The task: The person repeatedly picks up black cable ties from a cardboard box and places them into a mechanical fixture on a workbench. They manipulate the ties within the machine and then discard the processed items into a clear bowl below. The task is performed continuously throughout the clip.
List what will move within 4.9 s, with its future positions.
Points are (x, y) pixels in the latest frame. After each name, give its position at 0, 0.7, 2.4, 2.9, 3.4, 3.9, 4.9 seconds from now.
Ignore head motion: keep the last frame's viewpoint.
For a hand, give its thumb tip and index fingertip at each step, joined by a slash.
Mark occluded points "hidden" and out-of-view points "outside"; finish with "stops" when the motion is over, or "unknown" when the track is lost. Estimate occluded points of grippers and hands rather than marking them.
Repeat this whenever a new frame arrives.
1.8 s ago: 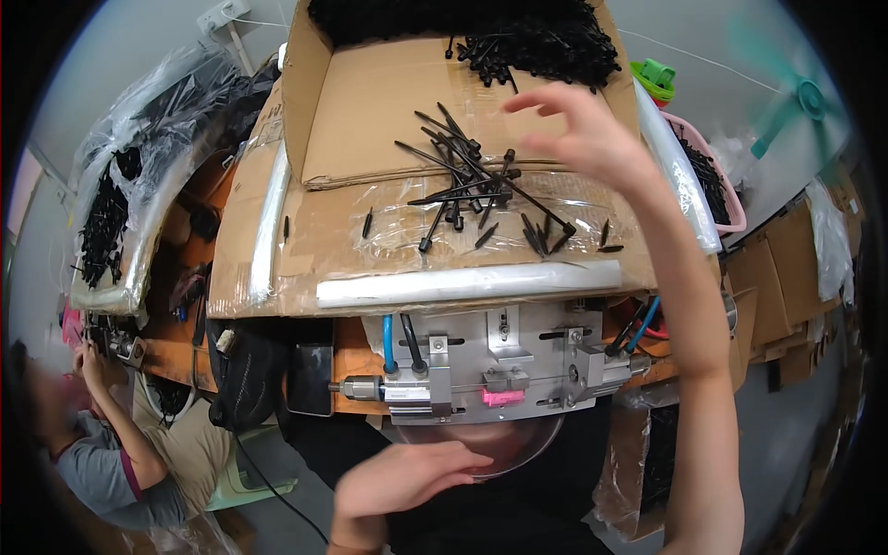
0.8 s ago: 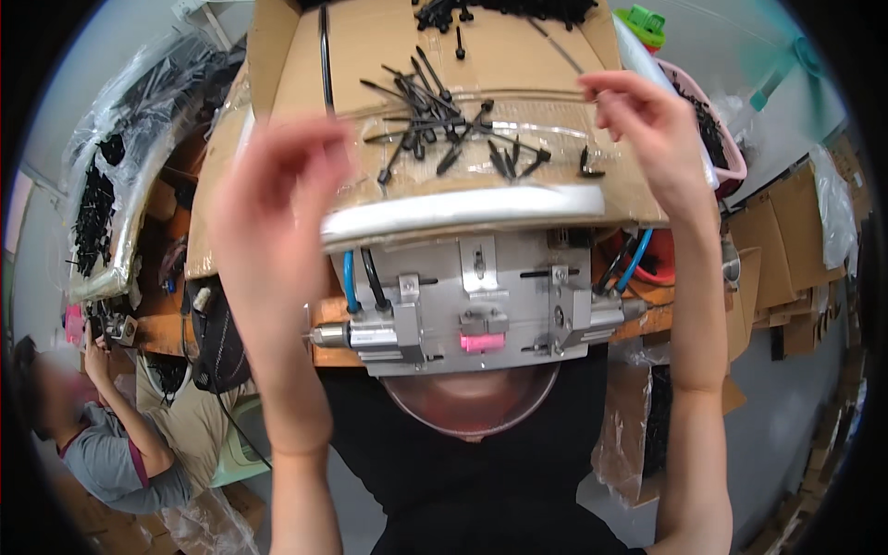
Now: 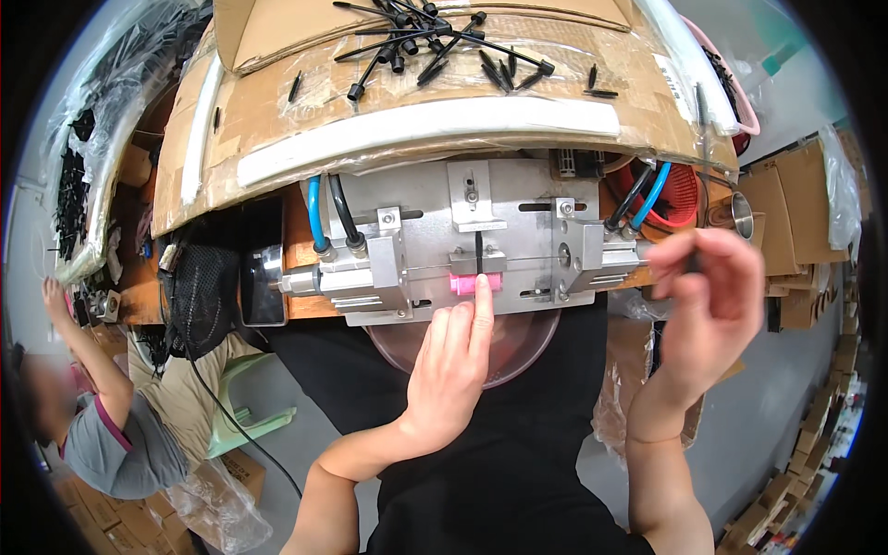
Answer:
black cable tie: (702, 166) (485, 279) hidden hidden hidden hidden hidden
bunch of short black plastic scraps: (499, 71) (499, 71) (499, 71) (499, 71) (422, 82) (607, 2) hidden
left hand: (478, 333)/(480, 276) (421, 354)/(395, 285) (310, 106)/(312, 79) (322, 107)/(321, 91) (412, 99)/(413, 79) (503, 41)/(495, 31) (366, 72)/(373, 50)
right hand: (658, 282)/(686, 216) (479, 337)/(483, 286) (497, 98)/(461, 88) (452, 74)/(443, 65) (440, 90)/(440, 77) (612, 7)/(596, 7) outside

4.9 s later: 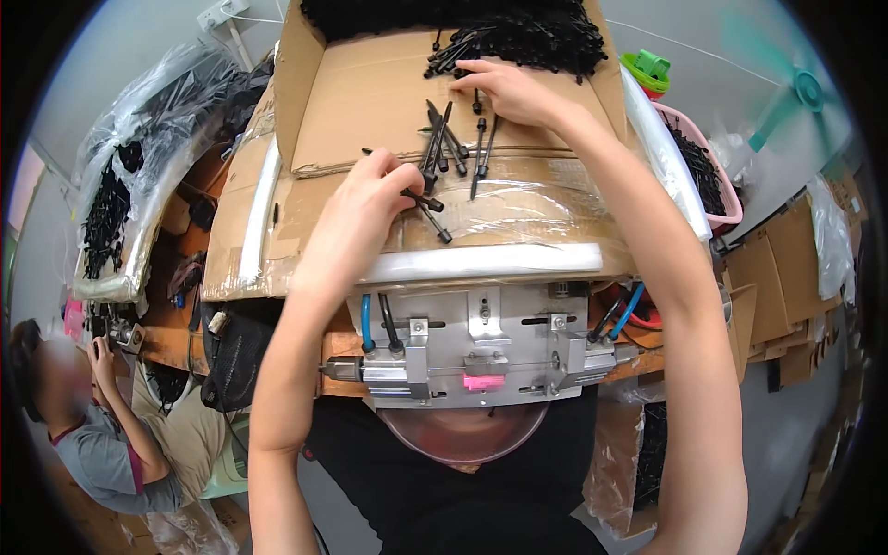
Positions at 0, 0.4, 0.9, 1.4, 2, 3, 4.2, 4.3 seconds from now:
black cable tie: hidden (589, 220) (589, 220) (589, 220) hidden (356, 194) (485, 365) (486, 376)
black cable tie: hidden hidden hidden hidden hidden (609, 116) (517, 374) (505, 379)
left hand: (405, 202)/(412, 185) (367, 220)/(385, 210) (360, 218)/(375, 209) (575, 241)/(596, 227) (616, 284)/(618, 270) (366, 251)/(359, 231) (467, 431)/(475, 372) (455, 434)/(458, 375)
right hand: (491, 90)/(454, 83) (557, 143)/(543, 137) (650, 171)/(656, 167) (639, 189)/(641, 186) (475, 145)/(441, 132) (635, 128)/(597, 105) (510, 419)/(517, 379) (503, 420)/(506, 381)

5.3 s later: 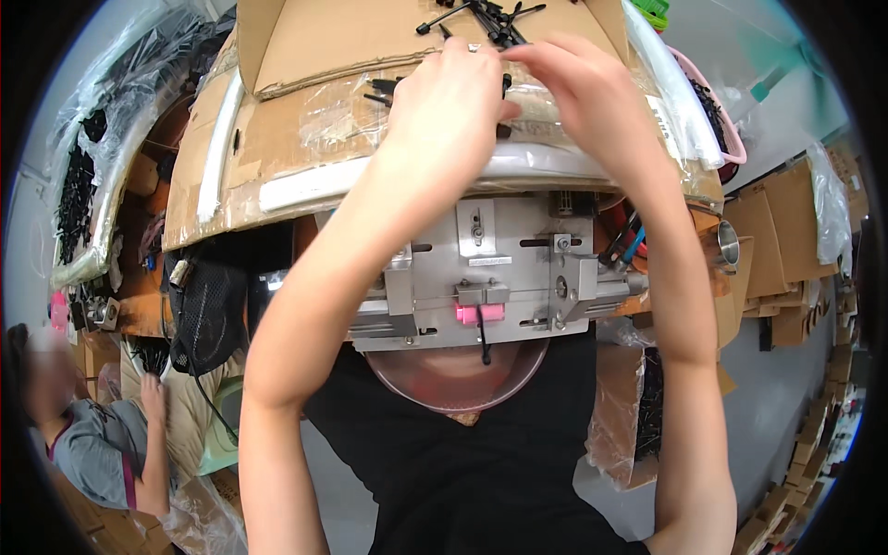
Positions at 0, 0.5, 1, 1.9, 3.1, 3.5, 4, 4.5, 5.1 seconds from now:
black cable tie: hidden (343, 94) (340, 113) (485, 285) hidden hidden hidden hidden hidden
black cable tie: hidden hidden (598, 76) (670, 168) hidden hidden hidden hidden hidden
black cable tie: hidden hidden hidden hidden (435, 131) (447, 118) (480, 286) (487, 318) hidden
black cable tie: hidden hidden hidden hidden (540, 92) (663, 68) (718, 161) (510, 311) hidden
left hand: (506, 99)/(484, 76) (339, 136)/(335, 118) (337, 163)/(341, 145) (470, 364)/(487, 303) (417, 117)/(426, 109) (440, 172)/(439, 151) (471, 363)/(484, 310) (412, 171)/(412, 126) (366, 158)/(380, 128)
right hand: (540, 76)/(520, 57) (470, 66)/(468, 62) (612, 70)/(607, 59) (629, 258)/(648, 226) (586, 109)/(584, 96) (674, 96)/(662, 73) (719, 210)/(722, 177) (507, 366)/(510, 320) (539, 223)/(533, 194)

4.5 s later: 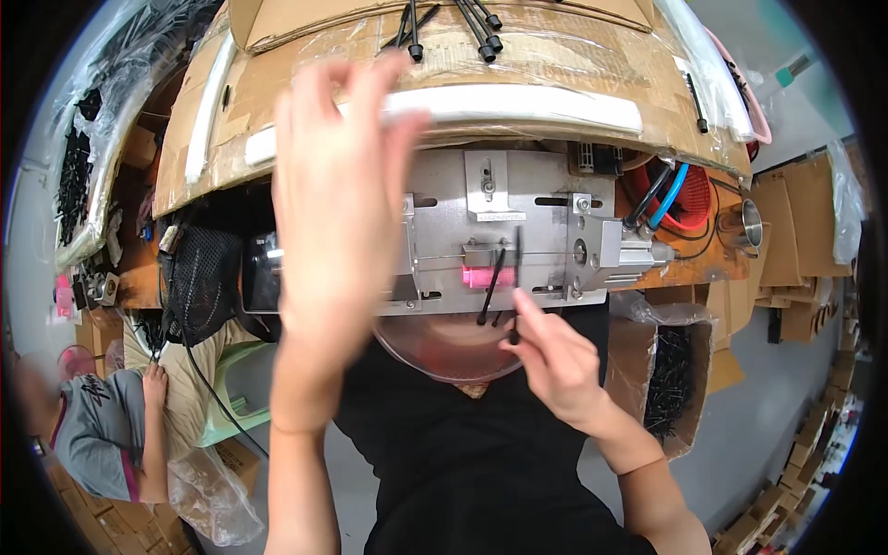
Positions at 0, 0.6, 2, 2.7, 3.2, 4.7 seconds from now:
black cable tie: (401, 31) (380, 58) hidden hidden hidden hidden
black cable tie: hidden hidden (414, 17) (490, 250) hidden hidden
black cable tie: hidden hidden (476, 5) (594, 7) (484, 277) hidden
black cable tie: hidden hidden hidden (395, 41) hidden (399, 76)
left hand: (399, 115)/(397, 64) (344, 105)/(359, 69) (405, 56)/(407, 35) (477, 336)/(489, 274) (377, 73)/(386, 52) (380, 189)/(402, 136)
right hand: (513, 340)/(518, 288) (553, 175)/(545, 139) (478, 340)/(478, 279) (601, 70)/(595, 48) (484, 330)/(487, 282) outside

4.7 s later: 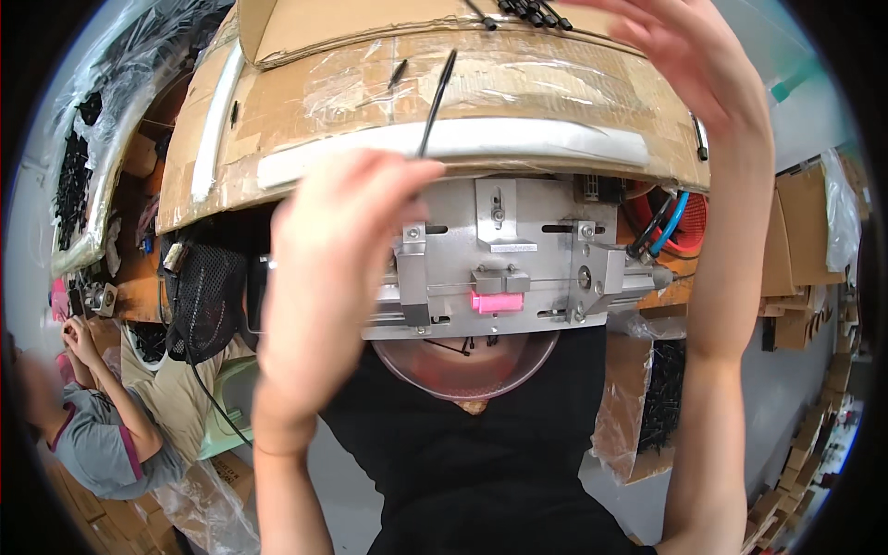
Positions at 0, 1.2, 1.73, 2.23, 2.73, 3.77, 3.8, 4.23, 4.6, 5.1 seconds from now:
black cable tie: hidden (389, 55) (503, 277) (503, 342) hidden hidden hidden hidden hidden hidden
black cable tie: hidden (516, 65) (516, 65) (516, 65) (467, 58) (497, 271) (497, 270) (507, 305) hidden hidden
black cable tie: hidden hidden hidden hidden (524, 26) (730, 183) (730, 187) (538, 305) (506, 300) hidden
black cable tie: hidden hidden hidden hidden hidden (309, 93) (309, 93) (309, 93) (325, 65) (511, 280)
black cable tie: hidden hidden hidden hidden hidden (530, 52) (530, 52) (530, 52) (530, 52) (532, 200)
left hand: (403, 214)/(430, 163) (380, 108)/(392, 67) (485, 363)/(503, 302) (460, 36)/(495, 16) (420, 95)/(419, 81) (500, 353)/(507, 294) (500, 352)/(507, 292) (391, 206)/(388, 142) (330, 129)/(323, 100) (486, 362)/(510, 306)
right hand: outside (490, 358)/(497, 307) (555, 362)/(577, 315) (602, 14)/outside (543, 24)/outside (748, 271)/(738, 226) (742, 277)/(734, 233) (523, 365)/(538, 320) (499, 364)/(505, 307) (571, 28)/(572, 15)

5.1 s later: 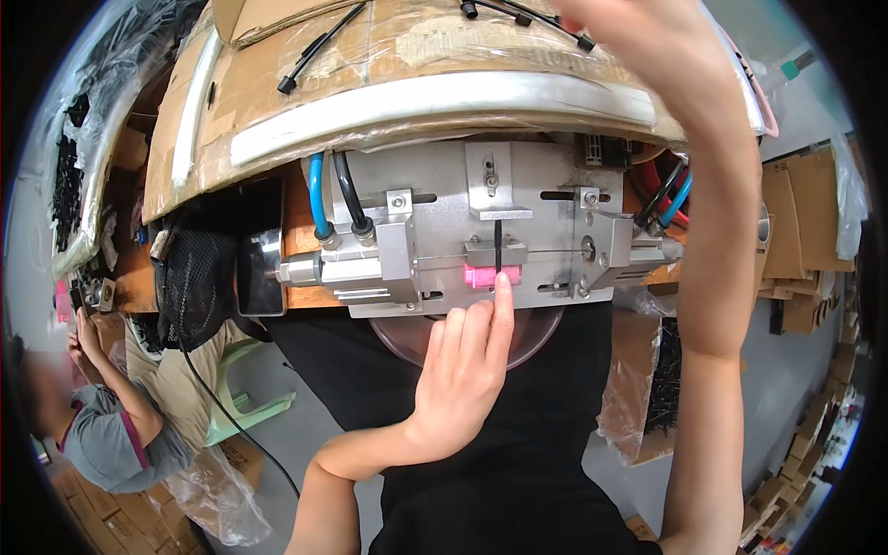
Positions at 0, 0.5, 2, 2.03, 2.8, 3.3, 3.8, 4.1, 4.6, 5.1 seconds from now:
black cable tie: (510, 162) (511, 281) hidden hidden hidden hidden hidden hidden hidden hidden
black cable tie: (549, 24) (549, 24) (491, 270) (494, 270) (483, 281) hidden hidden hidden hidden hidden
black cable tie: hidden hidden hidden hidden (323, 99) (491, 242) hidden hidden hidden hidden
black cable tie: hidden hidden hidden hidden hidden (699, 142) (491, 272) (493, 283) hidden hidden
black cable tie: hidden hidden hidden hidden hidden hidden hidden outside outside (661, 50)
left hand: (479, 338)/(500, 278) (283, 97)/(294, 71) (507, 31)/(494, 9) (489, 36)/(478, 14) (381, 229)/(366, 165) (492, 325)/(497, 260) (438, 348)/(425, 272) (352, 194)/(325, 102) (251, 67)/(247, 55) (232, 96)/(233, 88)
right hand: outside (506, 338)/(510, 288) (488, 328)/(490, 276) (491, 330)/(492, 276) outside (668, 257)/(675, 223) (488, 329)/(489, 273) (580, 189)/(580, 152) outside (646, 75)/(650, 61)

